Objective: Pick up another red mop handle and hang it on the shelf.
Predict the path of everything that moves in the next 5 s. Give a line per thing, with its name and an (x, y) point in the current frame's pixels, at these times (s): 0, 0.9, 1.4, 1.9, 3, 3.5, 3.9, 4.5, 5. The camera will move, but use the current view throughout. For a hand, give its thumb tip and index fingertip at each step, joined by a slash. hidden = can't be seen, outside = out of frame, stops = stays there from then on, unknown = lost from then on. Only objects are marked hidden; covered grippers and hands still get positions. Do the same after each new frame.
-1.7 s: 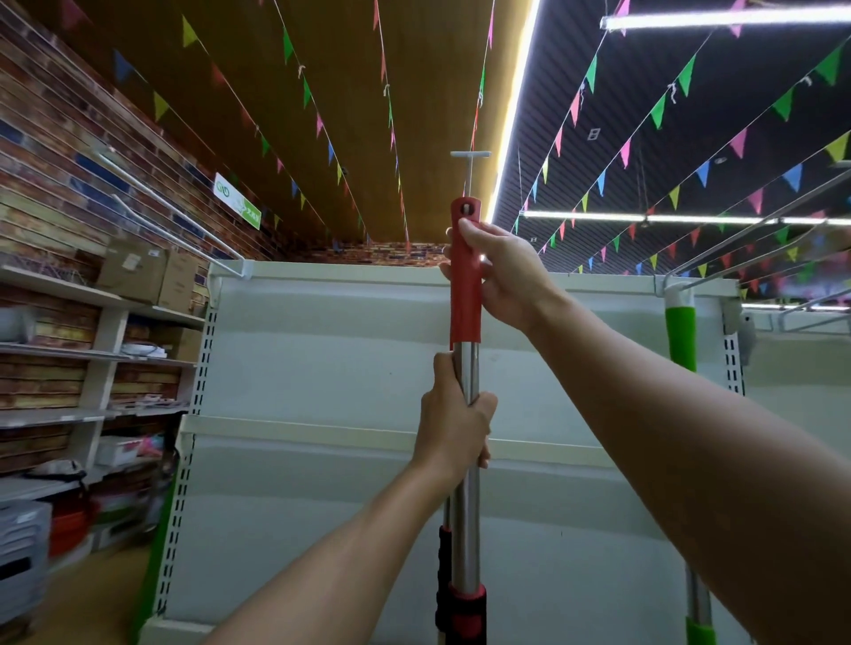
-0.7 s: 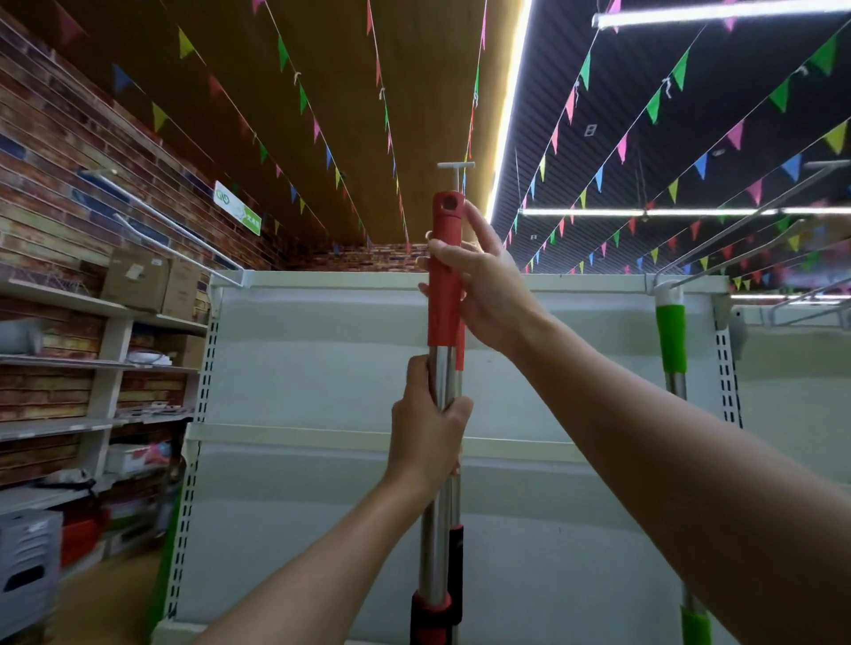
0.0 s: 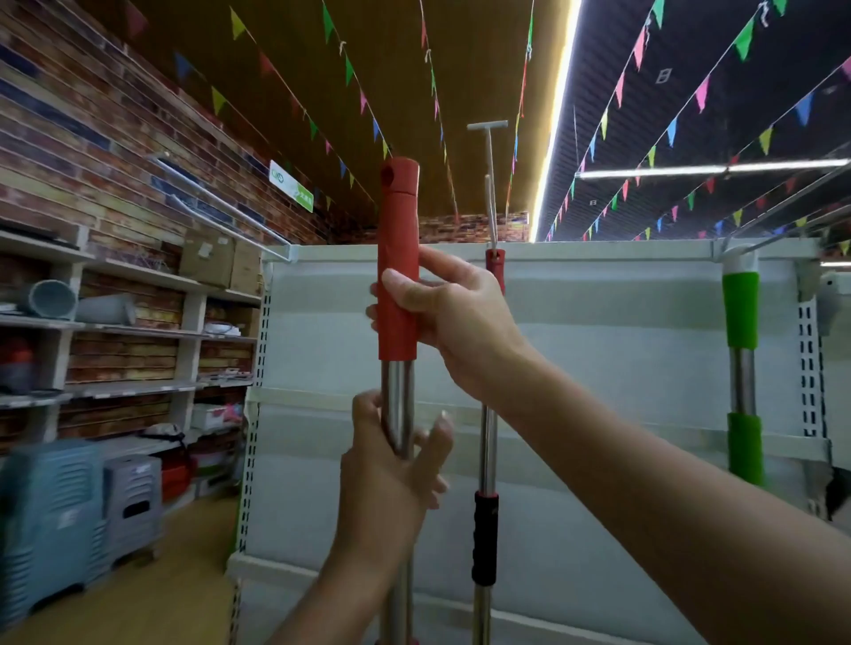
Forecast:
red-handled steel mop: (398, 426) (326, 483) (363, 607) (431, 535) (482, 458) (482, 476) (486, 470) (485, 476) (488, 469)
left hand: (451, 408)/(414, 400) (368, 432)/(360, 476) (424, 443)/(423, 498) (456, 395)/(469, 451) (495, 353)/(507, 398) (497, 354)/(510, 402) (493, 357)/(503, 404) (497, 364)/(510, 400) (497, 366)/(490, 380)
right hand: (386, 279)/(390, 246) (334, 236)/(366, 195) (367, 262)/(393, 247) (433, 264)/(436, 252) (478, 251)/(473, 244) (479, 255)/(471, 251) (481, 278)/(473, 276) (520, 387)/(499, 388) (475, 481)/(470, 479)

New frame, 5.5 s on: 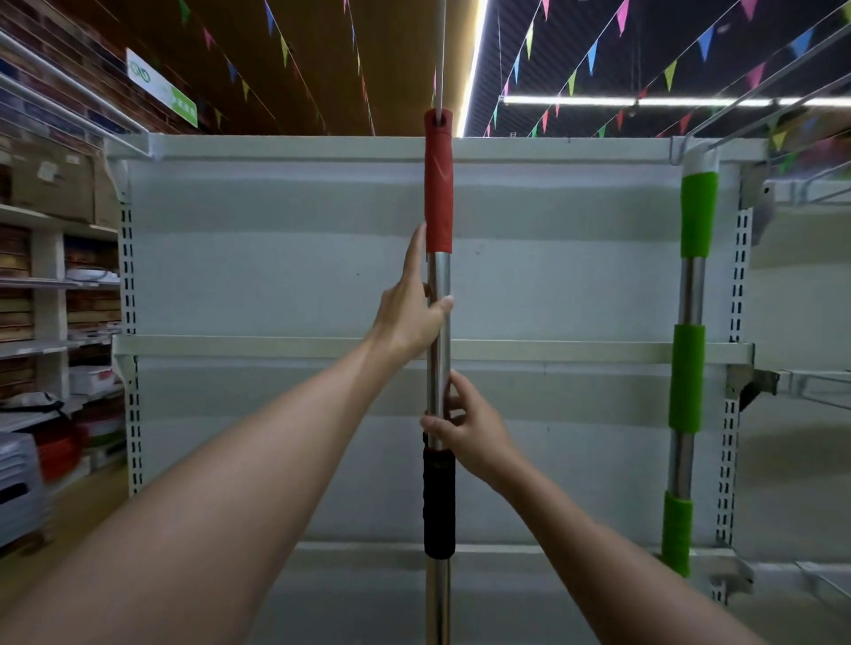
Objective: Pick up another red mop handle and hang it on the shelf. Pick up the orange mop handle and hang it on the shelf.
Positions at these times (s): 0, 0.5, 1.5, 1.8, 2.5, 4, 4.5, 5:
red-handled steel mop: (440, 406) (441, 407) (436, 416) (437, 419) (435, 499) hidden hidden hidden
left hand: (453, 296)/(421, 217) (452, 298)/(421, 224) (454, 344)/(440, 304) (455, 347)/(439, 315) (460, 511)/(434, 406) unknown
right hand: (420, 414)/(431, 365) (426, 409)/(432, 366) (420, 452)/(432, 407) (428, 456)/(432, 431) (463, 571)/(492, 491) unknown

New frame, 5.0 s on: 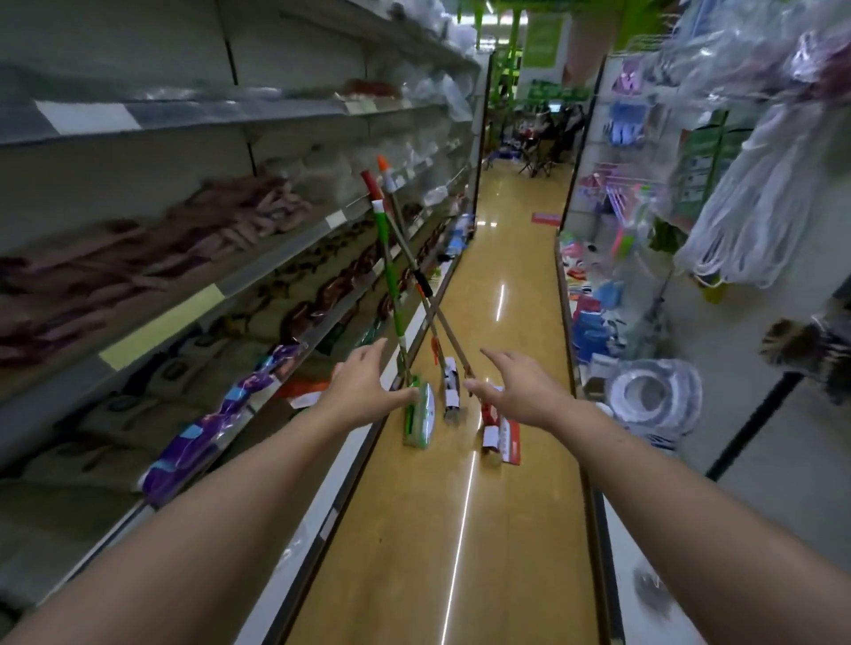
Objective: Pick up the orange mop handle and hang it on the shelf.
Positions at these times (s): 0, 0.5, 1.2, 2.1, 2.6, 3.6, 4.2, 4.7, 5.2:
red-handled steel mop: (422, 282) (422, 282) (422, 282) (409, 279) (425, 276) (397, 245) (365, 267) (116, 494) hidden
left hand: (423, 390)/(384, 334) (441, 284)/(414, 257) (437, 245)/(413, 235) (403, 231)/(385, 231) (420, 228)/(410, 225) (408, 157)/(393, 152) (296, 109)/(264, 106) unknown
right hand: (462, 379)/(479, 341) (450, 285)/(455, 267) (435, 256)/(435, 246) (414, 273)/(408, 264) (427, 276)/(431, 272) (389, 255)/(403, 253) (289, 69)/(223, 46) unknown

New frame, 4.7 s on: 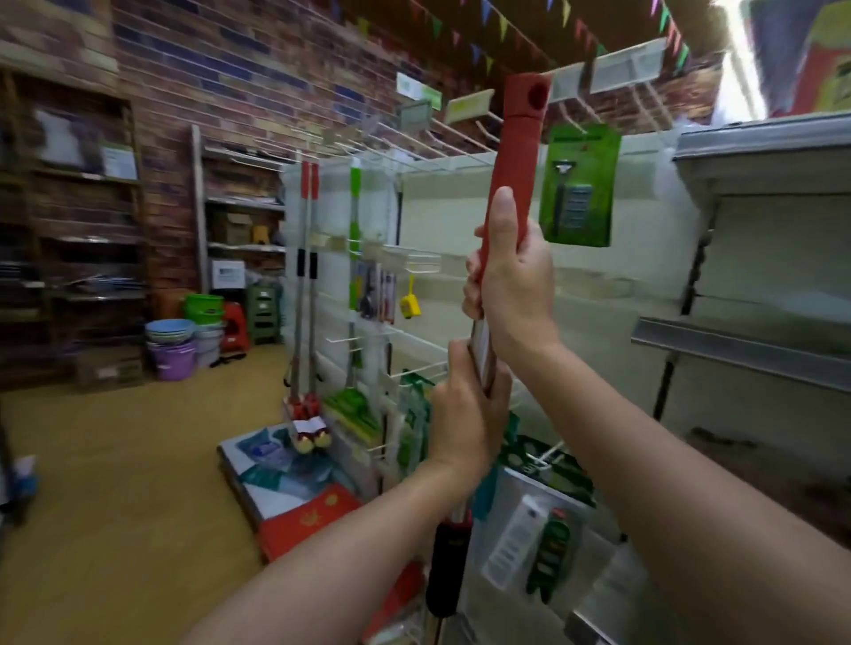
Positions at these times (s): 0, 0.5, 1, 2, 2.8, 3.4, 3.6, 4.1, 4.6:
red-handled steel mop: (463, 485) (298, 382) (197, 320) (211, 280) (234, 253) (254, 243) (259, 240) (268, 234) (280, 237)
left hand: (500, 350)/(477, 349) (324, 307)/(311, 304) (243, 277)/(230, 271) (235, 258)/(235, 246) (249, 239)/(251, 226) (264, 228)/(270, 216) (268, 223)/(273, 212) (275, 216)/(281, 204) (285, 219)/(294, 208)
right hand: (500, 193)/(482, 228) (283, 193)/(281, 215) (202, 188)/(205, 205) (213, 202)/(221, 210) (237, 191)/(247, 197) (253, 181)/(264, 187) (256, 176)/(267, 182) (262, 167)/(273, 174) (275, 171)/(289, 177)

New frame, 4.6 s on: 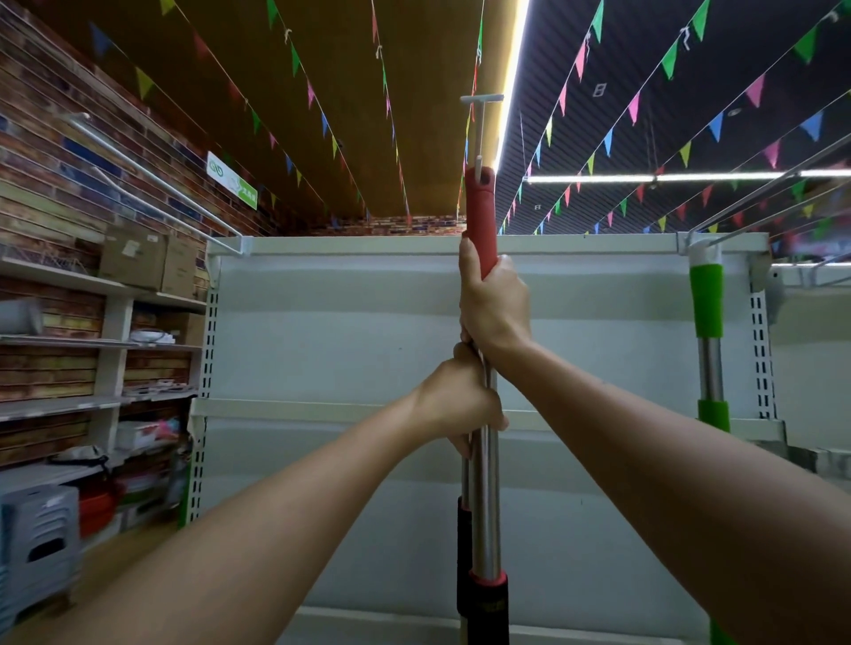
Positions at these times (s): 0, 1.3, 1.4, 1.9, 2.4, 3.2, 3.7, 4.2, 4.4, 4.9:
red-handled steel mop: (485, 499) (477, 481) (478, 480) (482, 515) (479, 521) (478, 556) (473, 562) (466, 563) (475, 563) (476, 564)
left hand: (503, 420)/(485, 368) (497, 414)/(480, 372) (496, 413)/(478, 376) (505, 496)/(486, 442) (506, 532)/(482, 486) (506, 621)/(469, 551) (488, 619)/(491, 590) (490, 621)/(492, 585) (493, 616)/(496, 577) (502, 611)/(473, 566)
right hand: (464, 236)/(473, 263) (467, 270)/(466, 295) (470, 272)/(466, 297) (456, 362)/(465, 367) (449, 421)/(470, 423) (440, 555)/(466, 501) (448, 574)/(451, 546) (438, 580)/(459, 533) (453, 585)/(468, 538) (454, 584)/(473, 536)

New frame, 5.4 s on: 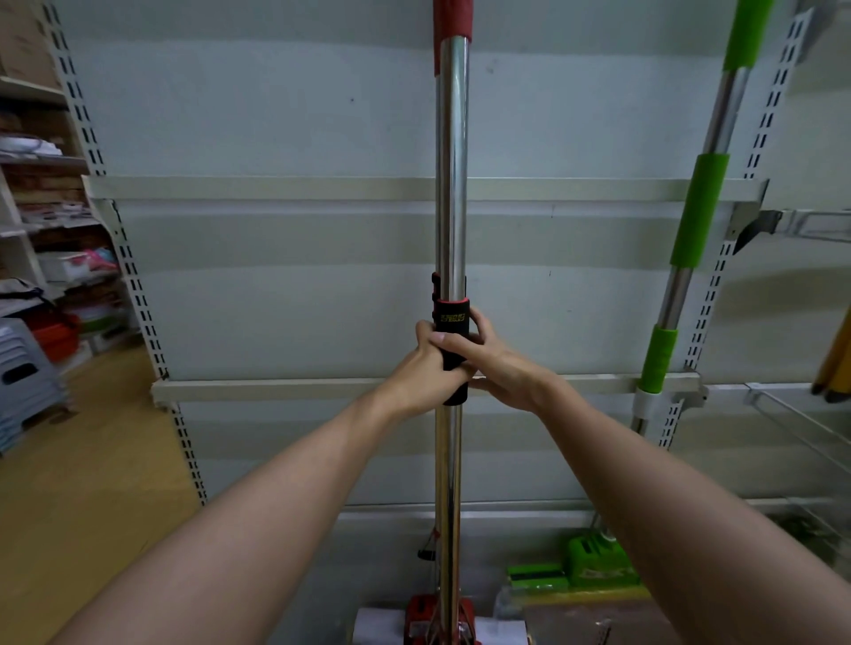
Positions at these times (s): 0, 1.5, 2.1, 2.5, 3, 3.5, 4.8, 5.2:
red-handled steel mop: (453, 319) (519, 378) hidden hidden hidden hidden hidden hidden
left hand: (475, 354)/(454, 327) outside unknown
right hand: (425, 341)/(447, 303) outside unknown

